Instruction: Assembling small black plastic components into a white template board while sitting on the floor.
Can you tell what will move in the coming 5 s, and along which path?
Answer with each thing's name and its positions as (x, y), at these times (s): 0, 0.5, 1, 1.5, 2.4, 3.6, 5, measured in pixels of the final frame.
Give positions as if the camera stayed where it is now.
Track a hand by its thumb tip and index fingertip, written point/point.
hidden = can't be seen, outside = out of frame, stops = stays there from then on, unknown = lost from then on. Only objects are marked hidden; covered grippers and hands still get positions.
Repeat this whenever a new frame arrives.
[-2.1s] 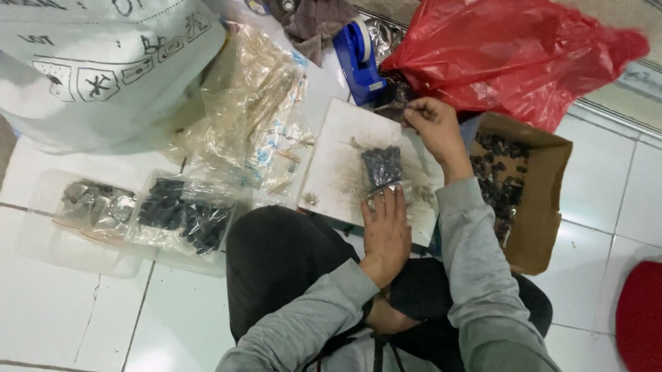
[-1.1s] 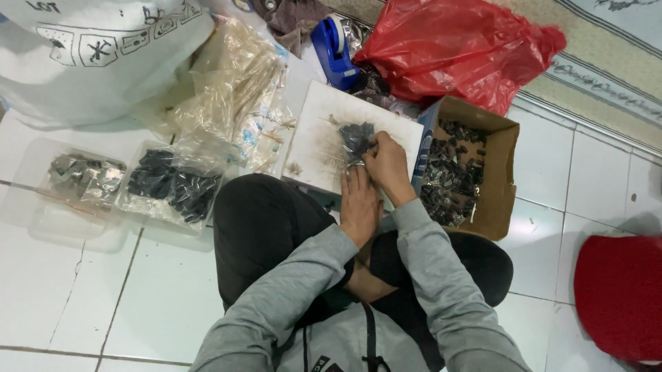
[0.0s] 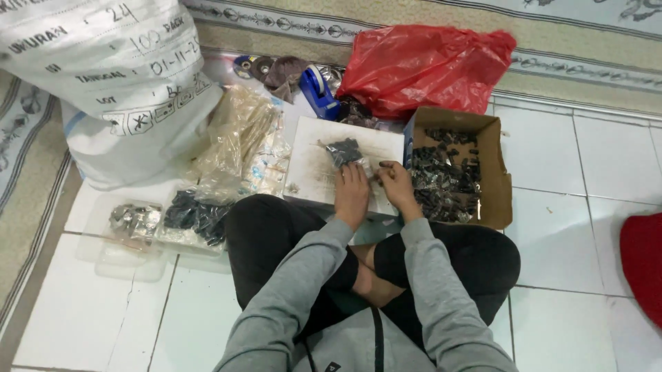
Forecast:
clear bag of black parts: (343, 153) (363, 170) (355, 180) (245, 162) (193, 205) (193, 228) (193, 228)
left hand: (362, 181)/(358, 166) (349, 164)/(350, 161) (342, 178)/(338, 175) (227, 175)/(213, 169) (224, 235)/(197, 216) (412, 213)/(410, 209) (427, 206)/(423, 202)
right hand: (379, 171)/(380, 165) (384, 166)/(384, 167) (366, 173)/(374, 180) (263, 156)/(263, 151) (201, 220)/(209, 219) (436, 213)/(431, 217) (429, 207)/(427, 210)

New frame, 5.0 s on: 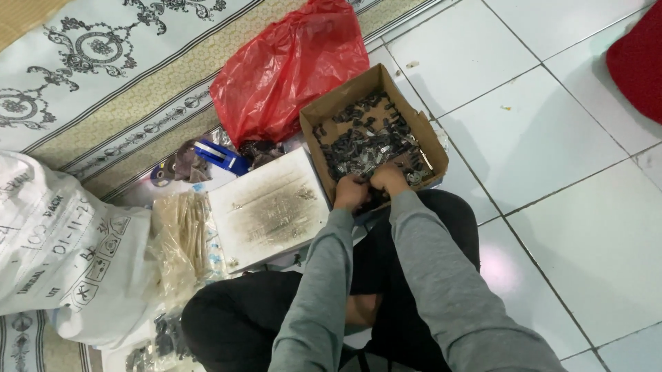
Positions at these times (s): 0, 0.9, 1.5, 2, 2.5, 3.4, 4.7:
small black plastic clip: hidden hidden (251, 186) (255, 185) (258, 187) (266, 170) (264, 167)
left hand: (367, 186)/(365, 183) (347, 183)/(352, 179) (256, 189)/(262, 184) (263, 189)/(265, 185) (267, 189)/(269, 185) (279, 185)/(270, 170) (289, 205)/(277, 191)
right hand: (378, 180)/(382, 183) (380, 164)/(387, 167) (267, 181)/(267, 183) (272, 182)/(272, 183) (272, 187)/(271, 189) (278, 167)/(277, 166) (315, 166)/(314, 156)

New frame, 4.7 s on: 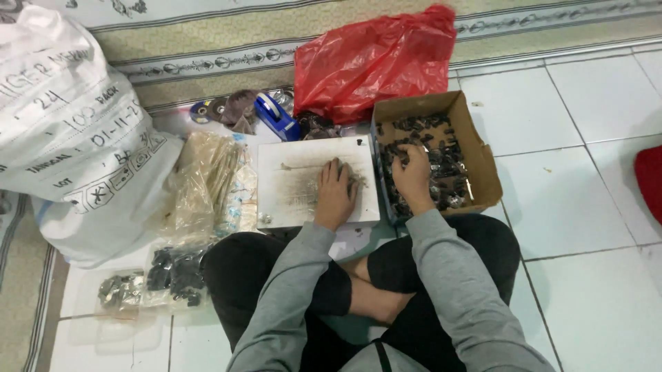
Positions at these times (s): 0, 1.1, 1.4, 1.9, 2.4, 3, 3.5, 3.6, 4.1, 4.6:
left hand: (357, 183)/(347, 166) (396, 185)/(396, 190) (399, 186)/(398, 193) (412, 185)/(410, 191) (413, 176)/(414, 188) (417, 180)/(418, 188) (335, 161)/(337, 156) (337, 158)/(339, 153) (342, 159)/(346, 154) (343, 158)/(346, 154)
right hand: (398, 156)/(399, 147) (423, 189)/(420, 192) (416, 193)/(416, 196) (412, 177)/(421, 180) (417, 177)/(423, 180) (436, 184)/(434, 190) (356, 157)/(351, 157) (351, 157)/(348, 157) stops

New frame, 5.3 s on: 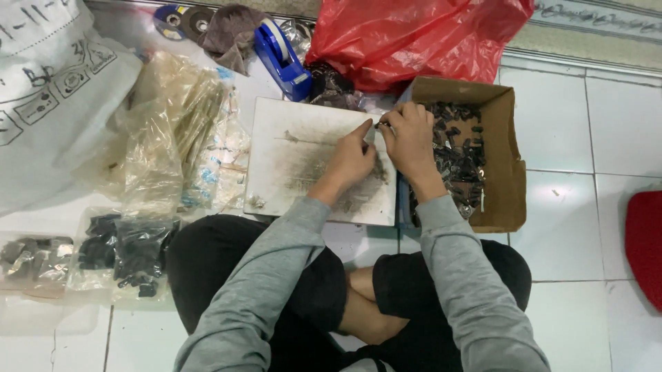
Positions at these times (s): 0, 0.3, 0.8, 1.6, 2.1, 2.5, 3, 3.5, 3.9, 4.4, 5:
small black plastic clip: (399, 122) (399, 122) (399, 122) hidden hidden hidden (379, 126) stops
left hand: (372, 148)/(369, 123) (373, 151)/(373, 126) (376, 151)/(371, 125) (372, 149)/(375, 130) (368, 143)/(374, 139) (375, 138)/(379, 132) (369, 143)/(371, 127) (368, 142)/(370, 128) (367, 146)/(368, 130) stops
right hand: (380, 126)/(383, 124) (379, 126)/(382, 124) (388, 132)/(390, 124) (383, 139)/(385, 134) (380, 142)/(383, 140) (387, 135)/(389, 132) (382, 128)/(386, 123) (389, 143)/(389, 131) (387, 138)/(386, 133) (393, 128)/(390, 126) (405, 131)/(401, 122)

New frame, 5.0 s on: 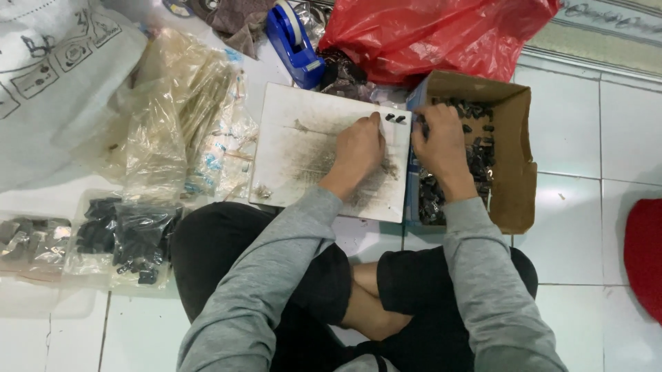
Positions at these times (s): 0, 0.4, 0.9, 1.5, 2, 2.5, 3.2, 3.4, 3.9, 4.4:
left hand: (375, 133)/(374, 119) (449, 193)/(449, 197) (421, 177)/(418, 189) (445, 174)/(445, 172) (449, 177)/(447, 172) (457, 177)/(455, 174) (446, 179)/(446, 173) (440, 176)/(439, 168) (446, 175)/(444, 168) (448, 175)/(446, 167)
right hand: (418, 123)/(414, 114) (443, 198)/(438, 194) (438, 188)/(434, 185) (442, 181)/(439, 176) (442, 176)/(438, 175) (443, 182)/(442, 180) (445, 191)/(442, 184) (448, 191)/(445, 189) (436, 165)/(434, 159) (445, 163)/(442, 159)

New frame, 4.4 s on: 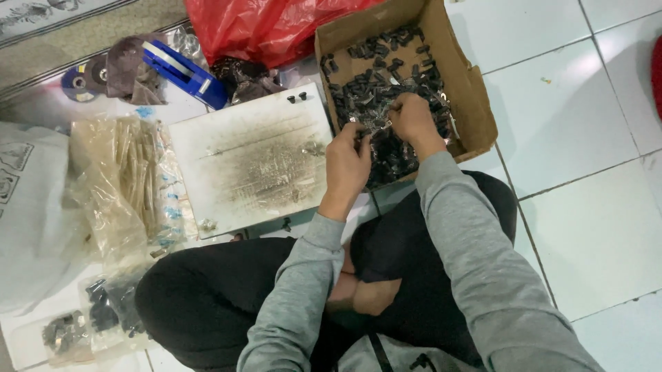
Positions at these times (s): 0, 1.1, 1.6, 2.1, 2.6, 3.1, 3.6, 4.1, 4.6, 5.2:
small black plastic clip: hidden (352, 123) (301, 144) (295, 144) (299, 143) (297, 144) (298, 137) (283, 108) (286, 108) (285, 98)
left hand: (365, 136)/(364, 127) (346, 134)/(347, 125) (296, 154)/(298, 145) (289, 149)/(291, 141) (291, 148)/(293, 140) (291, 149)/(292, 140) (292, 144)/(291, 130) (289, 142)/(274, 114) (290, 140)/(279, 114) (311, 140)/(310, 130)
right hand: (395, 109)/(393, 106) (376, 115)/(376, 110) (308, 147)/(305, 141) (303, 143)/(301, 138) (301, 146)/(300, 142) (299, 151)/(294, 146) (298, 145)/(296, 137) (286, 112)/(282, 108) (291, 114)/(286, 105) (402, 117)/(403, 105)

